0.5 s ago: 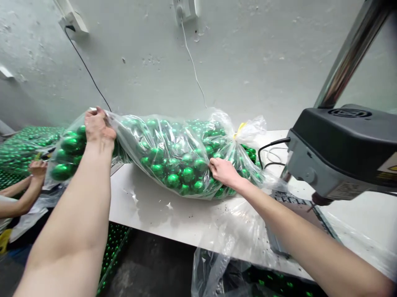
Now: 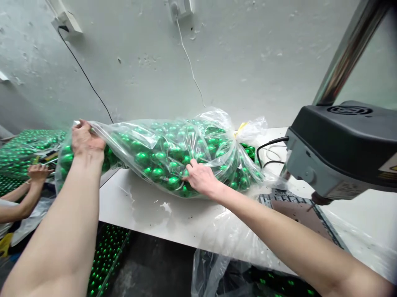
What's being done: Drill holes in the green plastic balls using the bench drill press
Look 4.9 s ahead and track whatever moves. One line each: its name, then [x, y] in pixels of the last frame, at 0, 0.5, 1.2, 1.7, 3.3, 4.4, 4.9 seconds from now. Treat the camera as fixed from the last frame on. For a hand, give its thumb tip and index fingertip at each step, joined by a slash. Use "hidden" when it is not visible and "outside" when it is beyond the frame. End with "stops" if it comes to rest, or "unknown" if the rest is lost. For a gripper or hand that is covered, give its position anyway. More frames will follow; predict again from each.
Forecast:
large clear bag of green balls: [160, 155] [167, 162] [163, 161] [161, 163] [158, 170] [262, 177] [262, 177]
green plastic ball: hidden hidden hidden hidden hidden [275, 201] [286, 206]
right hand: [183, 176]/[187, 172] [163, 160]/[165, 161] [204, 165]/[210, 158] [187, 174]/[190, 167] [223, 207]/[222, 198] outside outside

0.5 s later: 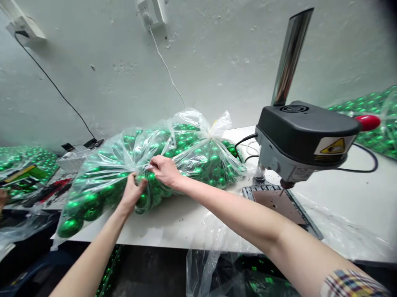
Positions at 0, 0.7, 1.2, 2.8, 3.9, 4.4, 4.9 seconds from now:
large clear bag of green balls: [152, 169] [148, 168] [147, 170] [146, 177] [227, 172] stops
drill press lever with red knob: [366, 123] [366, 123] [366, 123] [366, 123] [371, 128] [370, 125] [358, 126]
green plastic ball: hidden hidden hidden hidden [254, 193] [264, 196] [274, 196]
right hand: [147, 167]/[150, 168] [190, 167]/[195, 160] [174, 178]/[176, 171] [211, 206]/[209, 196] [362, 91]/[358, 115] [367, 81]/[364, 111] [355, 80]/[359, 112]

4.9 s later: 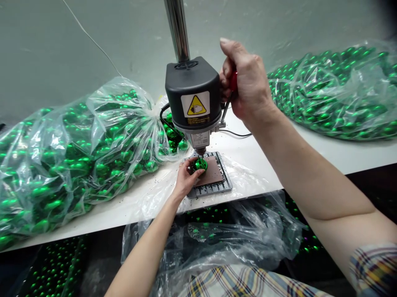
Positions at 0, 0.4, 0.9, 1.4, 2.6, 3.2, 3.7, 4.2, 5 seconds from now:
drill press lever with red knob: [231, 92] [230, 96] [234, 91] [228, 112] [229, 114] [230, 114] [231, 132] [230, 138] [227, 107]
left hand: [204, 170]/[199, 159] [211, 173]/[207, 161] [210, 173]/[202, 162] [209, 171]/[203, 161] [207, 171]/[201, 158] [210, 173]/[202, 159] [210, 173]/[203, 159] [210, 173]/[203, 159] [175, 138]/[177, 132]
right hand: [220, 35]/[229, 77] [219, 41]/[232, 78] [220, 49]/[235, 79] [225, 60]/[242, 95] [220, 56]/[242, 97] [220, 57]/[242, 98] [234, 125]/[251, 148] [229, 150]/[246, 163] [215, 52]/[234, 84]

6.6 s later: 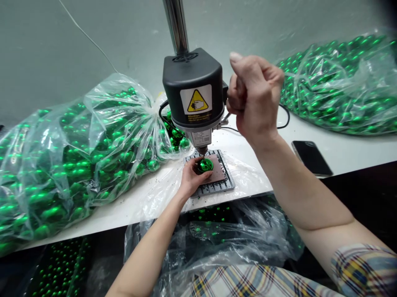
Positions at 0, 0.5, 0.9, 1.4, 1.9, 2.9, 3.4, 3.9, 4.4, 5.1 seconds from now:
drill press lever with red knob: [233, 109] [232, 131] [233, 136] [233, 103] [229, 102] [231, 105] [232, 103] [231, 103] [231, 126] [230, 117]
green plastic ball: [206, 167] [206, 167] [206, 166] [209, 201] hidden hidden hidden hidden hidden hidden
green plastic ball: hidden hidden hidden hidden hidden [196, 165] [202, 164] [206, 167] stops
left hand: [212, 172]/[204, 159] [212, 172]/[203, 159] [213, 172]/[204, 159] [217, 212]/[210, 192] [184, 131]/[181, 122] [200, 162]/[195, 157] [206, 166]/[198, 156] [211, 173]/[203, 159] stops
right hand: [238, 35]/[247, 93] [240, 136]/[252, 156] [233, 155]/[250, 168] [231, 15]/[240, 79] [232, 25]/[241, 84] [231, 22]/[243, 82] [247, 10]/[244, 81] [241, 8]/[246, 82] [242, 108]/[248, 143] [239, 68]/[245, 116]

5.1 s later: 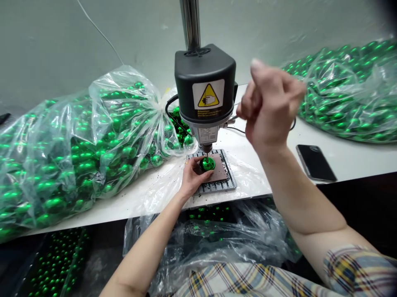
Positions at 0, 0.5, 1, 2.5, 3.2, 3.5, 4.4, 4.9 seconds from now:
drill press lever with red knob: [241, 114] [239, 99] [239, 98] [244, 100] [243, 100] [243, 101] [240, 130] [242, 107]
left hand: [212, 170]/[204, 158] [196, 176]/[200, 177] [189, 144]/[191, 134] [207, 167]/[199, 154] [212, 169]/[203, 157] [215, 170]/[205, 159] stops
right hand: [255, 63]/[256, 114] [246, 18]/[253, 78] [254, 13]/[250, 77] [262, 9]/[254, 76] [244, 30]/[254, 76] [246, 24]/[255, 77] [248, 132]/[261, 152] [261, 43]/[254, 100]

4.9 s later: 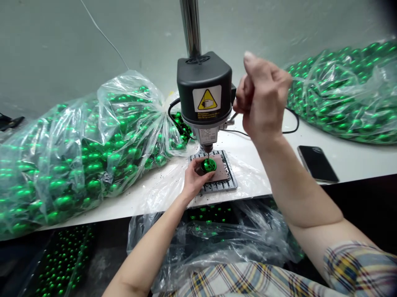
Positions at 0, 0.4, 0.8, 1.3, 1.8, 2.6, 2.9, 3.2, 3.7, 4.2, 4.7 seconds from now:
drill press lever with red knob: [239, 110] [236, 105] [237, 105] [237, 105] [238, 105] [238, 113] [238, 123] [239, 129] [239, 124] [236, 105] [237, 103]
green plastic ball: hidden hidden hidden [170, 144] [199, 164] [210, 165] [210, 165] [210, 165] [210, 166] hidden hidden
left hand: [214, 172]/[205, 162] [197, 187]/[203, 187] unknown
right hand: [253, 55]/[251, 103] [244, 38]/[248, 87] [241, 44]/[249, 86] [236, 47]/[249, 86] [241, 41]/[252, 83] [245, 55]/[255, 98] [253, 95]/[255, 131] [250, 126]/[259, 149] [250, 102]/[252, 132] [234, 45]/[248, 86] [239, 41]/[247, 85]

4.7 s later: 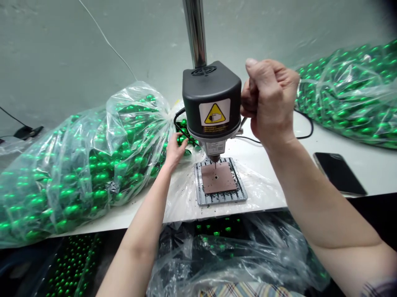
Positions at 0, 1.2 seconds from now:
green plastic ball: [182, 140] [204, 170]
left hand: [184, 139]/[180, 135] [207, 171]/[198, 163]
right hand: [250, 49]/[259, 93] [257, 46]/[263, 90]

